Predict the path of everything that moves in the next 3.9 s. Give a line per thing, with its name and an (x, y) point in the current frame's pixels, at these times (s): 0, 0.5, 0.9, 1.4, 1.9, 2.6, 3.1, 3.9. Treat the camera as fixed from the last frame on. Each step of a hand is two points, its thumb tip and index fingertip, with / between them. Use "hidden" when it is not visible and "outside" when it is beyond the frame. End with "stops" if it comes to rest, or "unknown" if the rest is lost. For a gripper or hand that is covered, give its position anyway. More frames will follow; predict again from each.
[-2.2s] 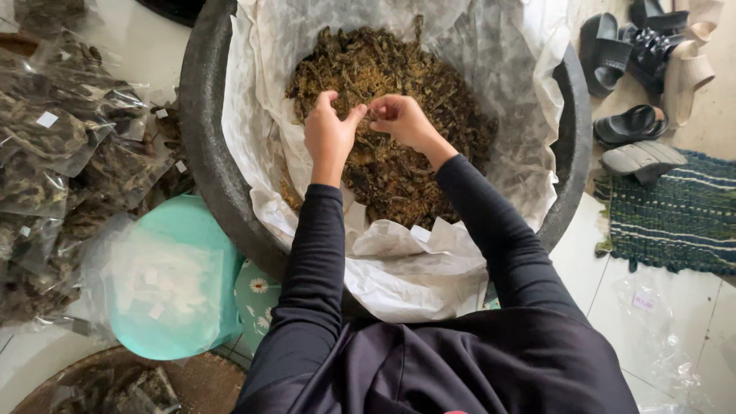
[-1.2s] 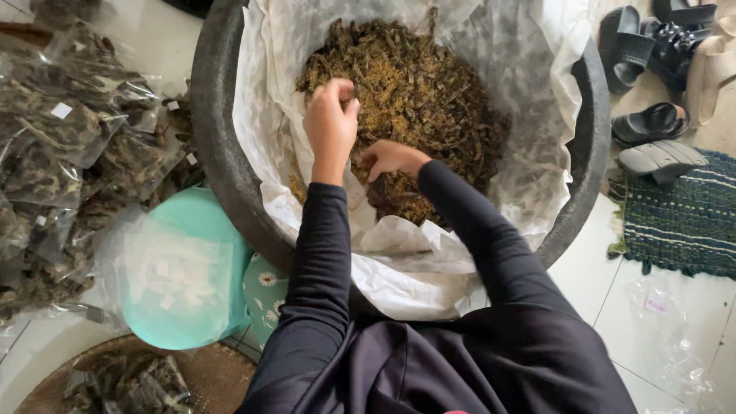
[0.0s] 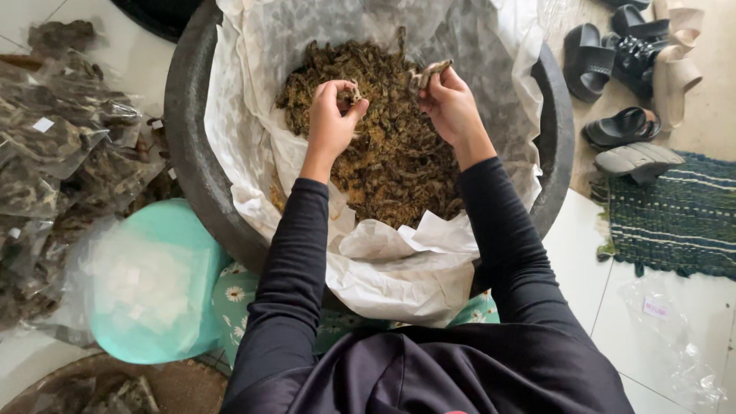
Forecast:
tangled dried brown strips: (350, 94) (360, 92) (346, 98) (382, 87) (379, 118) (392, 84) (357, 80) (400, 83)
left hand: (365, 99)/(352, 87) (357, 94)/(364, 86) (345, 97)/(352, 98) (382, 113)/(347, 66) (385, 128)/(375, 108) (361, 87)/(353, 75) (343, 84)/(337, 80) (368, 91)/(346, 69)
right hand: (434, 72)/(431, 71) (382, 101)/(385, 69) (367, 114)/(366, 108) (404, 74)/(408, 69) (454, 56)/(451, 65) (425, 76)/(426, 71) (376, 101)/(379, 86) (407, 87)/(406, 77)

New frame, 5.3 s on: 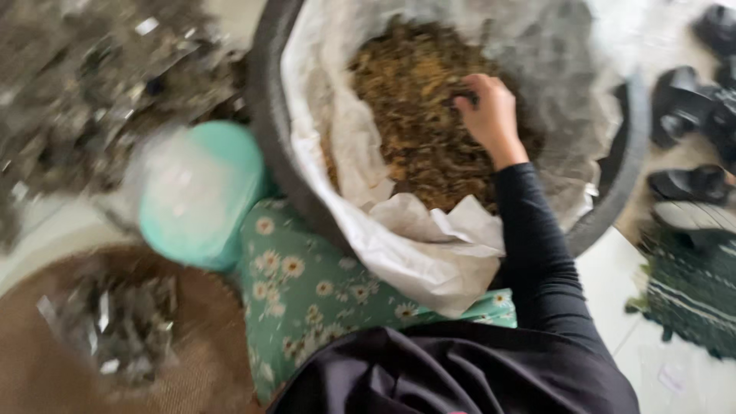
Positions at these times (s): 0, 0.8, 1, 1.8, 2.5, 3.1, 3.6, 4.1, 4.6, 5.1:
clear plastic bag with small label: hidden hidden (186, 168) (387, 2) (473, 48) (434, 92) (400, 66) (418, 78) (420, 78) (424, 78)
tangled dried brown strips: (463, 98) (451, 93) (449, 93) hidden hidden hidden hidden hidden hidden hidden
left hand: (284, 338)/(273, 328) (229, 189)/(216, 173) (217, 189)/(211, 174) (393, 22)/(382, 22) (448, 115)/(448, 60) (428, 64)/(450, 56) (333, 55)/(334, 63) (352, 59)/(358, 70) (353, 66)/(366, 85) (360, 73)/(376, 77)
right hand: (458, 99)/(467, 80) (445, 98)/(449, 82) (444, 99)/(446, 86) (445, 82)/(443, 60) (450, 79)/(469, 34) (425, 98)/(429, 50) (487, 118)/(518, 133) (418, 166)/(418, 142) (472, 225)/(447, 209) (517, 115)/(539, 67)

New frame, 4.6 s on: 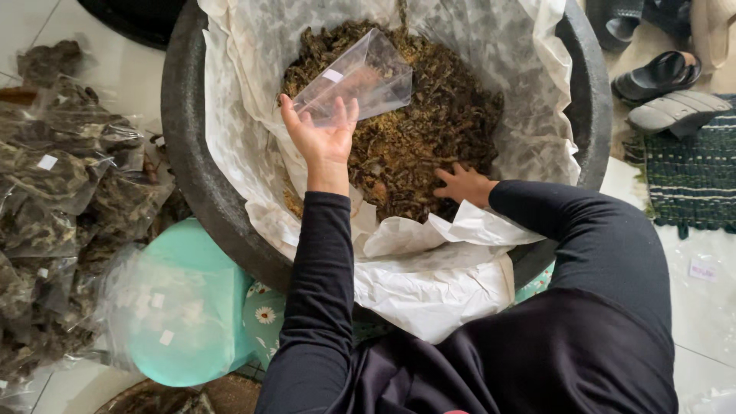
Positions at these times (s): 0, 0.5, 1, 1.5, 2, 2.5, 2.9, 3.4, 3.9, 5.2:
clear plastic bag with small label: (354, 80) (358, 78) (362, 67) (345, 52) (331, 58) (303, 69) (329, 74) (350, 78) (357, 65) (343, 80)
handful of dried brown strips: hidden (460, 45) outside outside (333, 19) (298, 89) (323, 96) (343, 95) (345, 92) hidden
handful of dried brown strips: hidden hidden hidden hidden hidden hidden hidden (460, 17) outside (367, 74)
left hand: (283, 99)/(304, 107) (292, 100)/(310, 94) (293, 99)/(320, 84) (289, 88)/(325, 78) (287, 93)/(316, 65) (260, 103)/(287, 68) (268, 110)/(302, 75) (286, 101)/(319, 70) (306, 99)/(330, 73) (294, 80)/(318, 59)
right hand: (462, 195)/(431, 189) (467, 85)/(470, 30) (435, 46)/outside outside (325, 9)/outside (380, 12)/outside (389, 140)/(387, 100) (431, 46)/(458, 5) outside (381, 89)/(403, 67)

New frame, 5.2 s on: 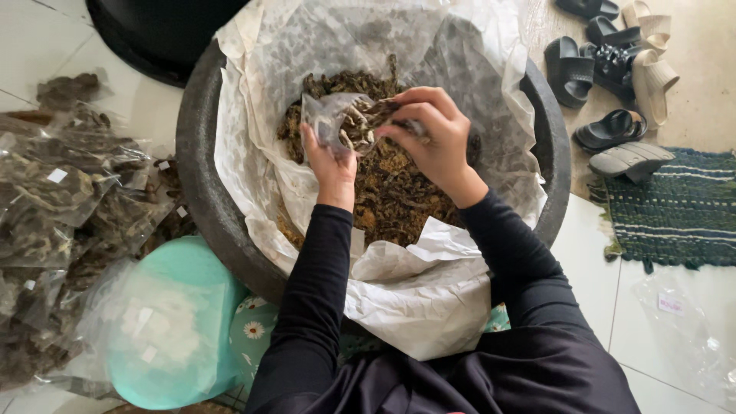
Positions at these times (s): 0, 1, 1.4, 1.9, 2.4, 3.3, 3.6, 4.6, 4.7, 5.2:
clear plastic bag with small label: (342, 124) (352, 118) (334, 119) (331, 107) (154, 212) outside outside hidden hidden hidden
clear plastic bag with small label: hidden hidden hidden hidden hidden hidden hidden (207, 123) (284, 78) (305, 91)
left hand: (296, 122)/(319, 105) (325, 111)/(359, 106) (293, 122)/(320, 105) (335, 113)/(335, 97) (133, 223)/(143, 202) outside (178, 327)/(138, 311) (242, 149)/(227, 162) (311, 105)/(290, 122) (336, 98)/(317, 102)
right hand: (378, 132)/(398, 115) (380, 132)/(369, 121) (373, 130)/(386, 97) (378, 138)/(354, 114) (359, 126)/(346, 121) (339, 156)/(331, 158) (336, 160)/(325, 161) (348, 182)/(324, 168) (356, 163)/(332, 138) (371, 138)/(352, 113)

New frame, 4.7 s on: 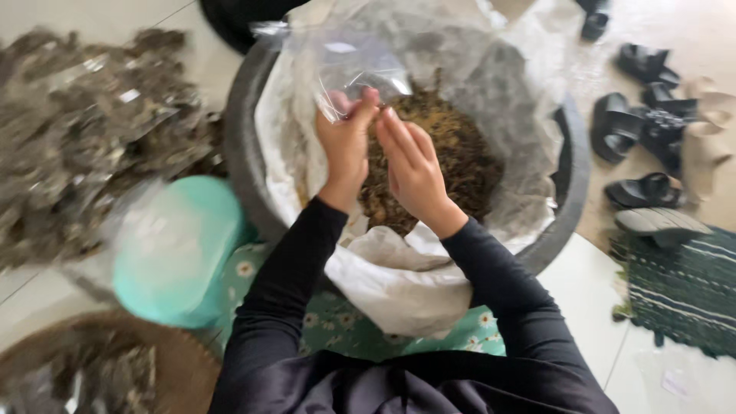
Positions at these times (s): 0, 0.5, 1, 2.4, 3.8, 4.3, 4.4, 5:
clear plastic bag with small label: (351, 69) (365, 88) (374, 96) (477, 92) (363, 125) (373, 124) (374, 116) (382, 117)
left hand: (367, 98)/(346, 109) (392, 99)/(373, 100) (380, 100)/(369, 101) (432, 147)/(430, 143) (296, 102)/(305, 97) (309, 106)/(325, 113) (309, 111)/(325, 122) (322, 117)/(344, 123)
right hand: (394, 158)/(379, 126) (414, 141)/(402, 113) (409, 145)/(404, 112) (445, 112)/(467, 72) (406, 254)/(381, 231) (417, 259)/(402, 255) (426, 246)/(411, 242) (456, 75)/(453, 53)

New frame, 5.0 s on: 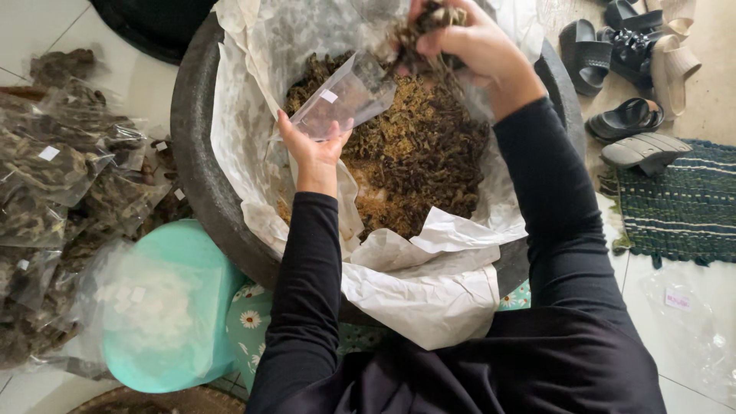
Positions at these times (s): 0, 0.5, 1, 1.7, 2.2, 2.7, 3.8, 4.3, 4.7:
handful of dried brown strips: (423, 34) (394, 62) (367, 67) (327, 116) (334, 119) (336, 116) (329, 115) hidden hidden
handful of dried brown strips: hidden hidden hidden hidden hidden (470, 62) (391, 64) (362, 82) hidden
left hand: (278, 113)/(302, 113) (278, 112)/(298, 119) (282, 108)/(320, 96) (267, 118)/(313, 97) (280, 117)/(322, 98) (281, 114)/(323, 93) (287, 118)/(321, 98) (291, 115)/(322, 96) (287, 104)/(301, 82)
right hand: (424, 43)/(416, 18) (390, 84)/(380, 42) (362, 53)/(368, 25) (413, 151)/(445, 126) (418, 193)/(427, 155) (464, 85)/(456, 55) (388, 75)/(384, 54) (369, 74)/(360, 59) (387, 111)/(371, 89)

